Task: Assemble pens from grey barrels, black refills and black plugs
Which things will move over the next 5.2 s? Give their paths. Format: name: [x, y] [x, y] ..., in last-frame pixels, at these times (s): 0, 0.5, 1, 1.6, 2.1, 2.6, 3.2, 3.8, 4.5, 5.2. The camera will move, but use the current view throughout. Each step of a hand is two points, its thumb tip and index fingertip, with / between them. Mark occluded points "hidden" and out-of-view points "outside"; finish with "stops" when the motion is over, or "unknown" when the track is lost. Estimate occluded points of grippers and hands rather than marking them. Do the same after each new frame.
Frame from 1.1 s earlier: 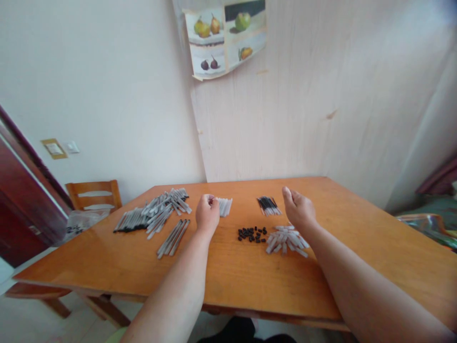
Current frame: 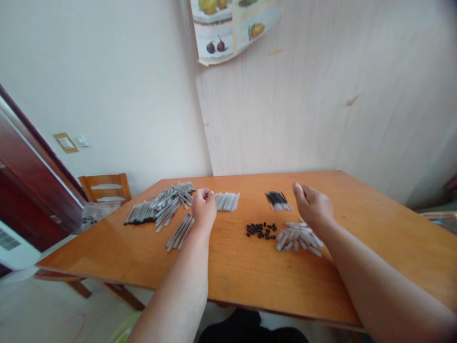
grey pen barrel: hidden hidden hidden [195, 224] [211, 193] [244, 196] [245, 199] [243, 198] [222, 194] [221, 195]
translucent pen cap: hidden hidden hidden hidden hidden [257, 211] [262, 211] [260, 210] [272, 206] [289, 214]
small black plug: hidden hidden hidden hidden [212, 181] [231, 183] [230, 187] [227, 187] [207, 185] [208, 186]
left hand: [212, 192]/[209, 191] [199, 199]/[195, 198] [189, 227]/[186, 226] [192, 231]/[190, 231] [212, 203]/[212, 199] [249, 197]/[249, 198] [249, 196]/[249, 198] [245, 193]/[245, 197] [226, 189]/[225, 194] [227, 190]/[225, 197]
right hand: [296, 188]/[300, 202] [299, 187]/[301, 200] [296, 191]/[300, 204] [295, 191]/[300, 204] [281, 196]/[286, 209] [260, 214]/[262, 216] [260, 212]/[262, 222] [259, 211]/[261, 221] [277, 203]/[276, 204] [294, 216]/[289, 217]

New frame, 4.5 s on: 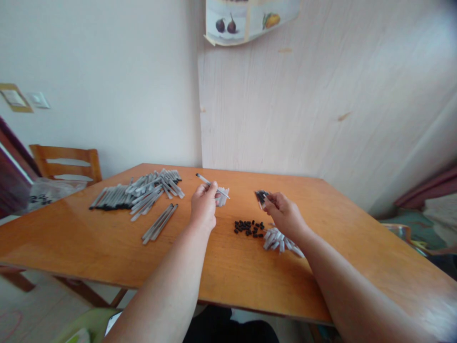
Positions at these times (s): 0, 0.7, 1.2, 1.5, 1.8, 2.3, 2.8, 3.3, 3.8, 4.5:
grey pen barrel: [212, 186] [212, 187] [212, 188] [213, 187] [214, 187] [234, 191] [245, 190] [241, 191] [238, 191] [235, 192]
translucent pen cap: [261, 204] [275, 214] [271, 219] hidden hidden hidden hidden hidden hidden hidden
small black plug: [197, 174] [198, 176] [198, 177] [200, 177] [203, 182] [225, 193] [251, 206] hidden hidden [251, 207]
left hand: [217, 181]/[215, 187] [218, 183]/[215, 190] [219, 184]/[216, 190] [220, 185]/[218, 189] [222, 186]/[220, 186] [244, 196]/[237, 182] [237, 187]/[248, 184] [245, 195]/[245, 192] [246, 194]/[244, 196] [244, 193]/[241, 197]
right hand: [267, 202]/[265, 203] [280, 216]/[275, 216] [273, 220]/[270, 224] [275, 221]/[267, 225] [275, 217]/[266, 218] [270, 201]/[267, 205] [253, 203]/[249, 215] stops

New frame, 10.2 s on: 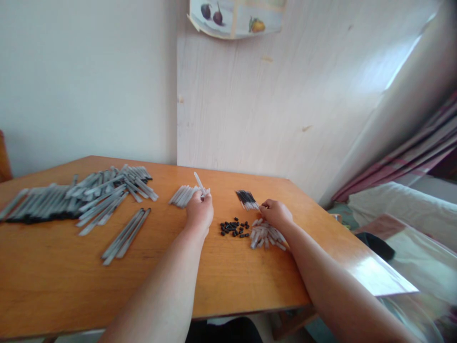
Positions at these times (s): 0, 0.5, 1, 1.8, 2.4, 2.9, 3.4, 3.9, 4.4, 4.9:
grey pen barrel: hidden [208, 185] [199, 187] [186, 189] [185, 193] [185, 192] [185, 193] hidden hidden hidden

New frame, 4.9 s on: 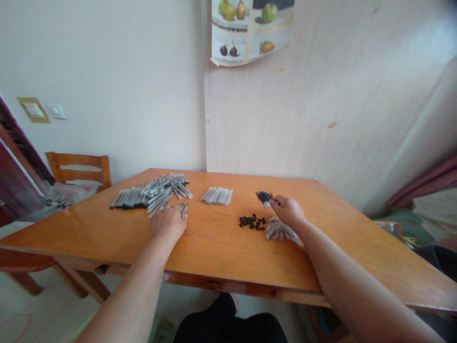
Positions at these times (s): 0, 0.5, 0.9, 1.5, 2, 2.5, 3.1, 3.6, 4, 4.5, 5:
grey pen barrel: [183, 212] [201, 195] [240, 188] [247, 188] [247, 186] [247, 187] [229, 182] [230, 184] [232, 184] [236, 186] [249, 189]
translucent pen cap: hidden hidden [243, 203] [255, 203] [258, 199] [259, 200] [275, 195] [281, 211] [282, 215] hidden hidden
small black plug: hidden [207, 183] [238, 170] [237, 173] [237, 173] [235, 175] [217, 172] [222, 172] [226, 172] [239, 183] [258, 197]
left hand: [186, 215]/[179, 215] [199, 200]/[195, 202] [244, 185]/[245, 186] [248, 188]/[247, 187] [249, 186]/[248, 185] [249, 185]/[248, 186] [231, 180]/[231, 182] [235, 182]/[233, 184] [238, 183]/[236, 185] [243, 187]/[241, 183] [250, 193]/[250, 184]
right hand: [272, 202]/[273, 207] [271, 200]/[271, 206] [260, 203]/[260, 211] [257, 200]/[254, 211] [259, 199]/[258, 207] [258, 199]/[261, 206] [275, 195]/[275, 200] [284, 212]/[282, 213] [286, 214]/[280, 215] [286, 212]/[279, 212] [266, 196]/[263, 206]

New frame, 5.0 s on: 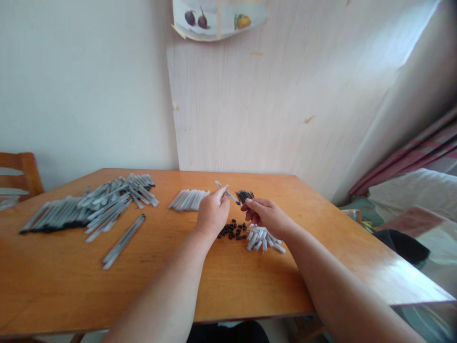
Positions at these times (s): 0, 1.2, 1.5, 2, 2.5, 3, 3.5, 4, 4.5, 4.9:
grey pen barrel: [227, 192] [226, 190] [225, 190] [224, 192] [224, 192] [224, 193] [224, 193] [223, 192] [220, 195] [216, 196]
left hand: [228, 197]/[228, 187] [236, 194]/[236, 195] [235, 194]/[235, 197] [234, 194]/[233, 198] [235, 195]/[232, 199] [234, 195]/[231, 199] [235, 194]/[231, 200] [234, 195]/[231, 200] [232, 192]/[228, 199] [225, 191]/[223, 197]
right hand: [247, 201]/[243, 211] [244, 203]/[243, 213] [243, 204]/[244, 212] [243, 204]/[241, 213] [242, 204]/[241, 214] [242, 205]/[241, 213] [241, 206]/[242, 214] [241, 207]/[241, 213] [240, 211]/[242, 210] [241, 212]/[241, 213]

